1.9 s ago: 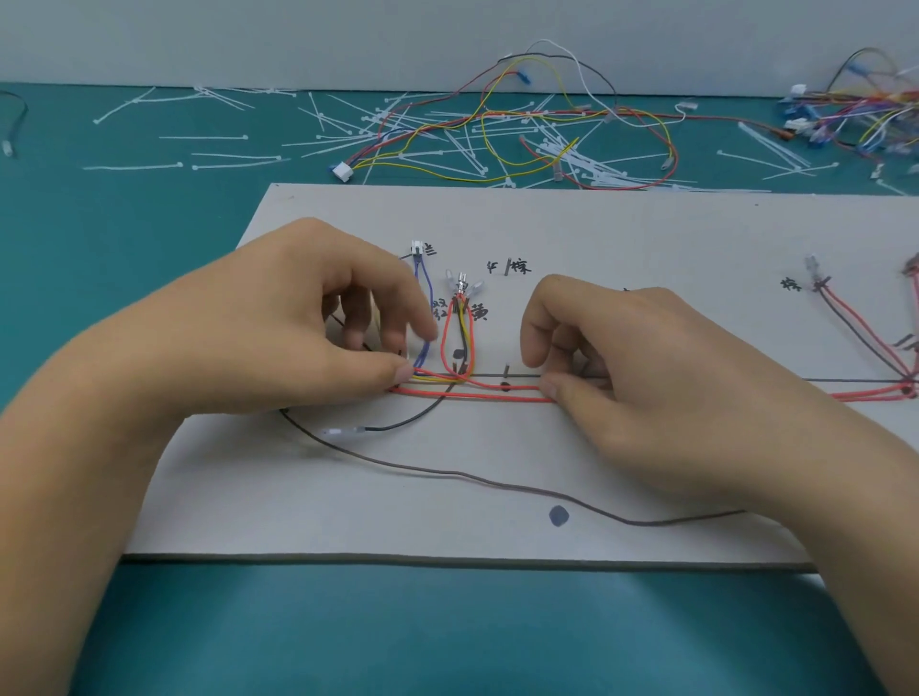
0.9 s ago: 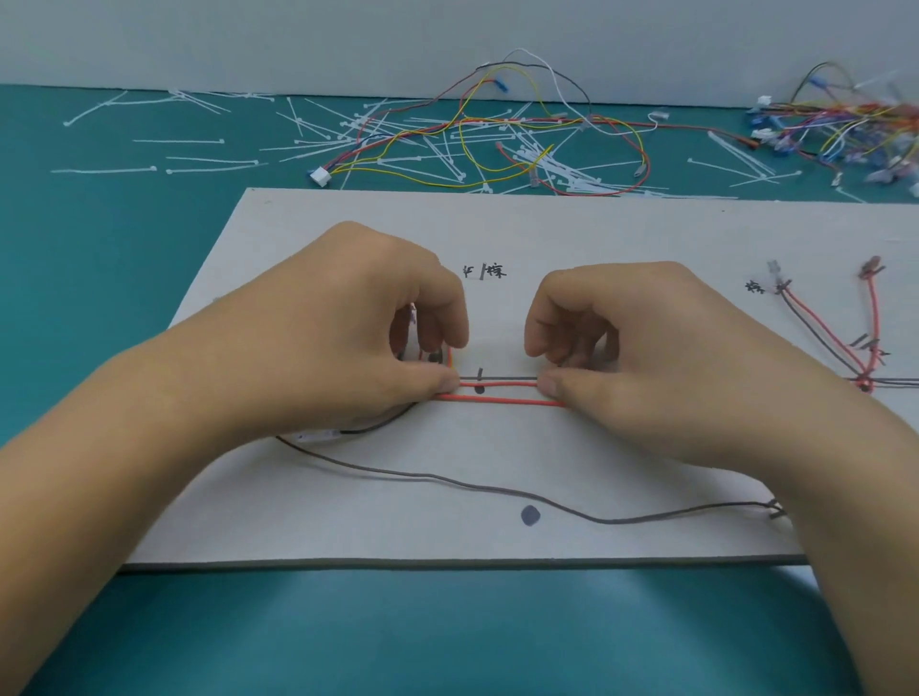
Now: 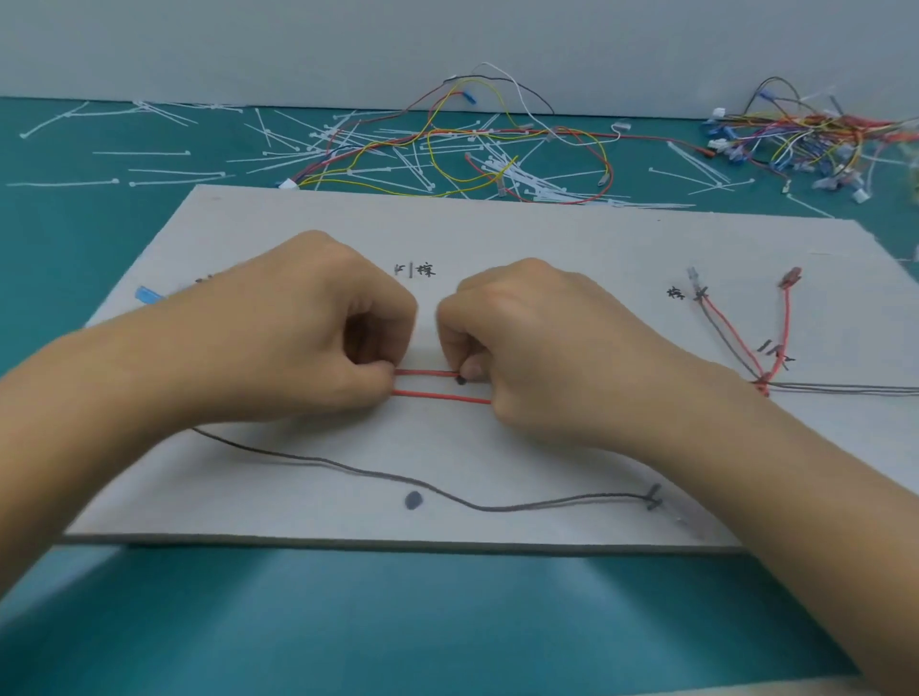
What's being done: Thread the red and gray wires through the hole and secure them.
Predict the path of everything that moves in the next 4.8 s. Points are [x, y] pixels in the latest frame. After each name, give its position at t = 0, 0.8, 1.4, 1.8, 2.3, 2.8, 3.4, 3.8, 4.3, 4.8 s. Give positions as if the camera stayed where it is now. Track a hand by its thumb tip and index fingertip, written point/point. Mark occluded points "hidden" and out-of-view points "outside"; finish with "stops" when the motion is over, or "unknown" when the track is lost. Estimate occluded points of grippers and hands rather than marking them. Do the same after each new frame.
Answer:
red and gray wire set: [438, 375] [493, 384] [608, 403] [647, 396] [683, 403] [448, 372] [605, 395] [472, 375] [456, 369] [376, 369]
left hand: [382, 370]/[380, 376] [439, 377]/[461, 388] [591, 388]/[564, 380] [637, 381]/[592, 357] [677, 375]/[607, 342] [723, 373]/[639, 336] [669, 391]/[628, 375] [253, 296]/[253, 263] [325, 362]/[330, 351] [297, 351]/[300, 318]
right hand: [483, 365]/[465, 363] [715, 425]/[699, 388] [726, 420]/[721, 406] [706, 311]/[696, 305] [663, 288]/[644, 297] [661, 282]/[638, 285] [627, 249]/[626, 262] [497, 356]/[498, 358] [494, 359]/[456, 357] [406, 353]/[410, 363]

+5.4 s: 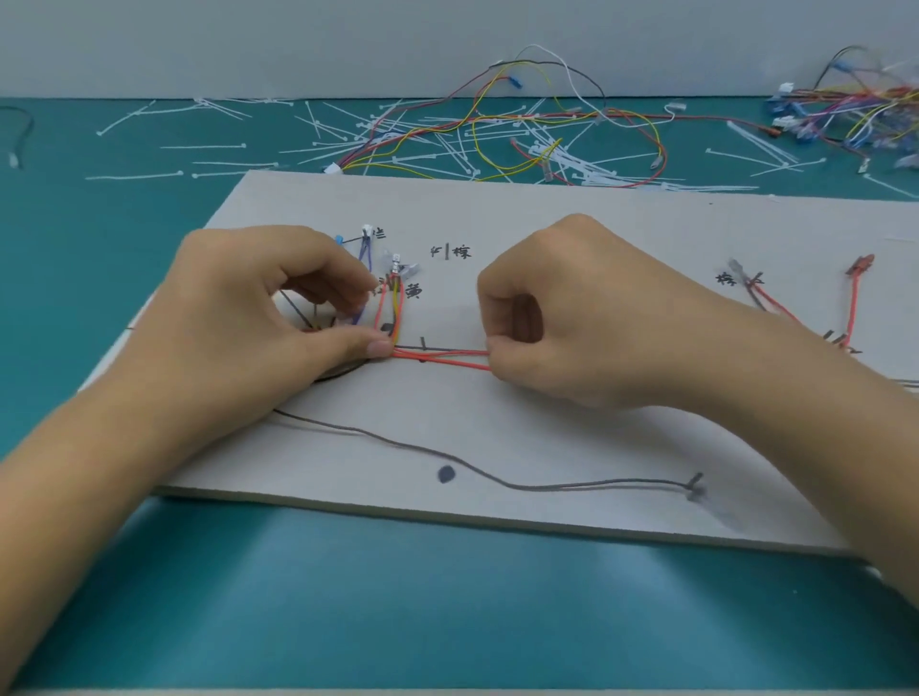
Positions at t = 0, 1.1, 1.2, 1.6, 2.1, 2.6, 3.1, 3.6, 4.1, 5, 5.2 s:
red and gray wire set: [467, 353] [484, 360] [484, 360] [484, 357] [484, 355] [484, 356] [485, 361] [546, 353] [539, 355] [477, 357] [478, 357]
left hand: [384, 347]/[370, 296] [463, 341]/[478, 346] [468, 344]/[486, 345] [459, 334]/[467, 340] [468, 352]/[473, 343] [475, 349]/[471, 340] [466, 351]/[480, 359] [402, 284]/[425, 281] [395, 266]/[415, 260] [469, 351]/[470, 351] [468, 348]/[467, 350]
right hand: [506, 336]/[515, 347] [506, 353]/[503, 360] [507, 357]/[504, 363] [502, 355]/[513, 360] [500, 357]/[511, 360] [498, 357]/[508, 355] [507, 360]/[497, 357] [522, 357]/[490, 345] [493, 355]/[472, 354] [492, 353]/[490, 319] [490, 352]/[491, 317]

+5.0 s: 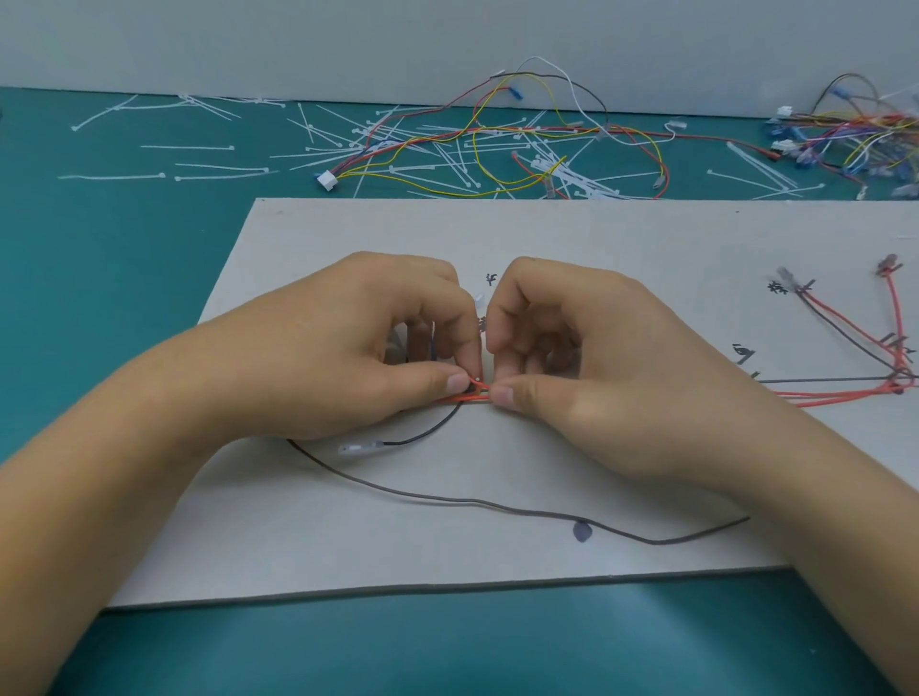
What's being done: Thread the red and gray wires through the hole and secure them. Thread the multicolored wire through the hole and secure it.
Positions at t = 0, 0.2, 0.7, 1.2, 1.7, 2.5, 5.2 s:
red and gray wire set: [482, 392] [482, 392] [484, 393] [481, 393] [538, 393] [485, 396] [625, 380]
left hand: [473, 384]/[476, 386] [473, 382]/[473, 385] [464, 389]/[465, 396] [464, 391]/[480, 395] [457, 381]/[471, 359] [345, 262]/[357, 255] unknown
right hand: [498, 386]/[498, 353] [495, 385]/[499, 351] [501, 394]/[504, 360] [506, 389]/[488, 364] [525, 394]/[481, 374] [503, 377]/[484, 377] unknown

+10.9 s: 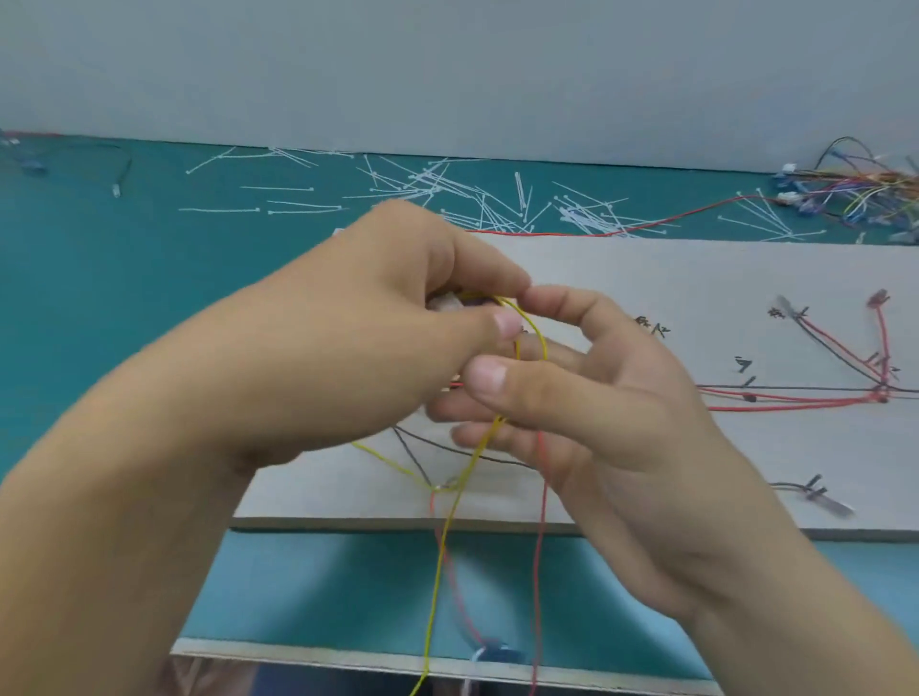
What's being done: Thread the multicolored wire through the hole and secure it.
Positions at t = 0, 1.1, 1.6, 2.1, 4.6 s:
multicolored wire harness with white connector: [495, 428] hidden hidden [616, 529] hidden

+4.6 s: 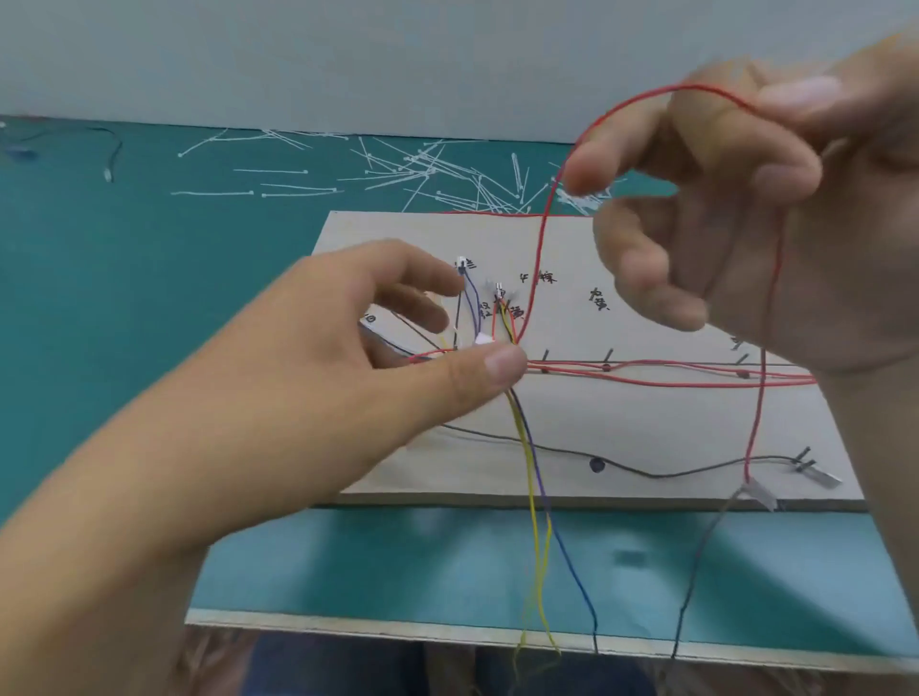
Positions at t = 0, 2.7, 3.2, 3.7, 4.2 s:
multicolored wire harness with white connector: hidden hidden [476, 305] [418, 323] [405, 332]

